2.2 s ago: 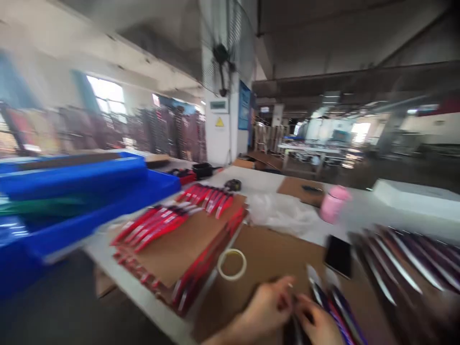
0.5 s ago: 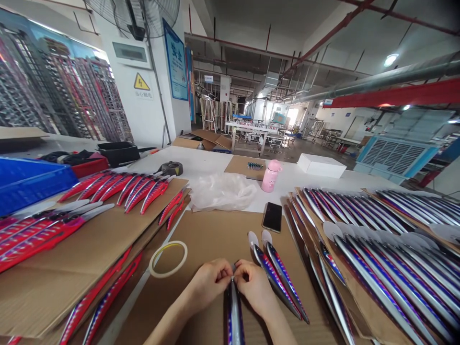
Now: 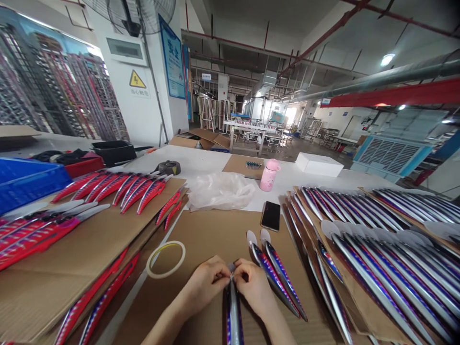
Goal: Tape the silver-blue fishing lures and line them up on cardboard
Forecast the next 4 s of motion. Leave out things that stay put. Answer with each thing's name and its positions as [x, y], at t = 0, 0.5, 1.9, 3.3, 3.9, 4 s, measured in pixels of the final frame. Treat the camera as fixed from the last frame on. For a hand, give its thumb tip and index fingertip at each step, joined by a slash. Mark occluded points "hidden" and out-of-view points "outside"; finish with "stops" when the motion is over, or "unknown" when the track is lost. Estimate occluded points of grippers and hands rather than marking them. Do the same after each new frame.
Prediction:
roll of masking tape: [166, 260] [166, 260] [166, 260] [190, 260] [203, 286] [205, 285]
silver-blue lure with red belly: [233, 312] [233, 312] [235, 299] [249, 272] stops
left hand: [226, 280]/[230, 284] [225, 277]/[228, 282] [233, 312]/[234, 273] [193, 316]/[200, 320] [191, 298]/[192, 298] [191, 300]/[193, 301]
right hand: [239, 279]/[236, 285] [239, 277]/[236, 285] [249, 267]/[242, 255] [192, 282]/[185, 284] [200, 313]/[193, 299] [202, 305]/[195, 294]

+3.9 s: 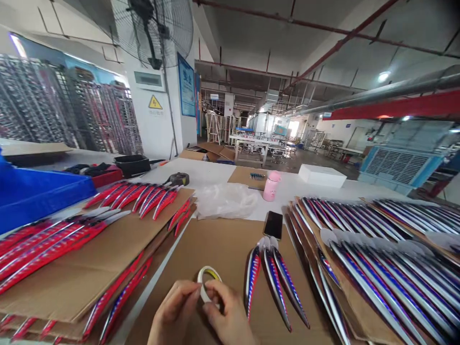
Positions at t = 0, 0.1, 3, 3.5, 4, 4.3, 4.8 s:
roll of masking tape: [210, 286] [212, 284] [191, 284] stops
silver-blue lure with red belly: [57, 252] [57, 252] hidden [220, 312] [210, 316] [214, 320] [216, 320]
right hand: [206, 311]/[201, 297] [209, 304]/[202, 293] [214, 300]/[203, 285] [237, 285]/[226, 274] [235, 285]/[225, 268] [234, 291]/[227, 265] [231, 291]/[224, 269]

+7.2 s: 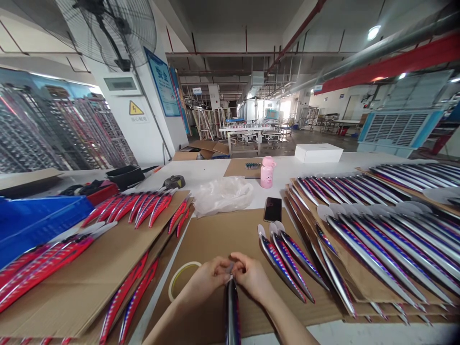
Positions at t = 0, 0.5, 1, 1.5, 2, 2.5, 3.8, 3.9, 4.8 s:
roll of masking tape: [186, 283] [186, 283] [186, 283] [186, 283] [186, 283] [186, 283] [186, 283] [186, 283] [181, 303]
silver-blue lure with red belly: [232, 310] [232, 311] [233, 312] [235, 312] [237, 313] [237, 313] [236, 287] [252, 278] [270, 265]
left hand: [228, 278]/[232, 268] [227, 275]/[228, 280] [224, 277]/[227, 279] [227, 275]/[228, 278] [228, 277]/[231, 282] [226, 276]/[229, 283] [239, 299]/[233, 267] [253, 273]/[250, 254] unknown
right hand: [235, 273]/[228, 259] [235, 273]/[228, 261] [236, 275]/[228, 264] [238, 274]/[228, 263] [237, 276]/[228, 258] [238, 270]/[230, 262] [250, 254]/[246, 242] [262, 248]/[258, 237] [191, 318]/[187, 323]

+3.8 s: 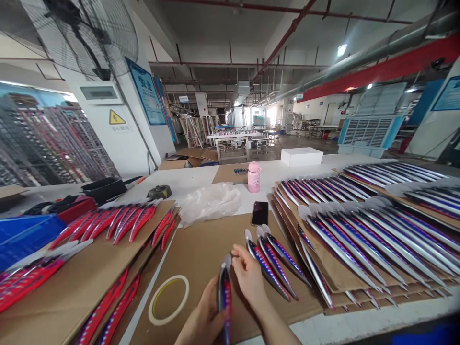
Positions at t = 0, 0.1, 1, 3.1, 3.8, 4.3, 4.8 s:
roll of masking tape: [169, 300] [169, 300] [171, 316] [165, 298] stops
silver-blue lure with red belly: [225, 297] [241, 285] [260, 268] stops
silver-blue lure with red belly: [29, 284] [29, 284] [29, 284] hidden [190, 334] [213, 337] [225, 336]
left hand: [225, 307]/[221, 276] [240, 279]/[237, 260] unknown
right hand: [236, 260]/[232, 248] [247, 253]/[245, 242] [175, 334]/[170, 341] [179, 307]/[179, 286] [222, 275]/[219, 262] [223, 289]/[212, 282] [225, 283]/[216, 286]

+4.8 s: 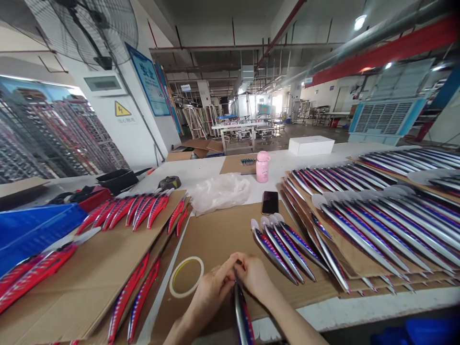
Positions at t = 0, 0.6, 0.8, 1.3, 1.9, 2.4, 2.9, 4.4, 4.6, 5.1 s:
silver-blue lure with red belly: [242, 312] [244, 312] [245, 311] [245, 312] [246, 312] [247, 311] [246, 310] [242, 296] [249, 276] hidden
left hand: [228, 281]/[238, 258] [232, 278]/[235, 262] [232, 273]/[234, 277] [237, 280]/[236, 281] [233, 280]/[240, 275] [236, 280]/[240, 284] [236, 280]/[238, 286] [242, 296]/[232, 272] [249, 265]/[239, 248] [247, 303]/[251, 273]
right hand: [240, 266]/[232, 269] [247, 278]/[243, 284] [247, 278]/[243, 284] [247, 279]/[247, 285] [248, 279]/[243, 285] [247, 278]/[241, 284] [244, 280]/[248, 284] [256, 257]/[251, 248] [266, 248]/[262, 240] [264, 254]/[260, 245]

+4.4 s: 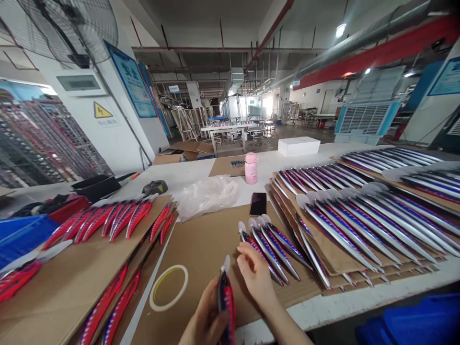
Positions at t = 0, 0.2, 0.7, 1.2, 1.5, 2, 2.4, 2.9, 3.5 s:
roll of masking tape: [169, 287] [169, 287] [169, 287] [173, 289] [190, 307] [215, 304] [206, 317] [181, 286] [177, 290]
silver-blue lure with red belly: [226, 303] [234, 281] hidden hidden hidden hidden hidden hidden hidden
left hand: [226, 303]/[218, 278] [234, 270]/[225, 252] [232, 309]/[237, 278] outside/[156, 344] [168, 320]/[173, 319] [176, 321]/[178, 307] [191, 317]/[195, 323] [93, 317]/[102, 323] outside
right hand: [241, 261]/[237, 252] [252, 251]/[248, 243] [249, 258]/[246, 248] [173, 306]/[169, 315] [188, 332]/[185, 332] [214, 304]/[206, 316] [214, 307]/[209, 318] [176, 302]/[178, 294] [196, 295]/[186, 283]

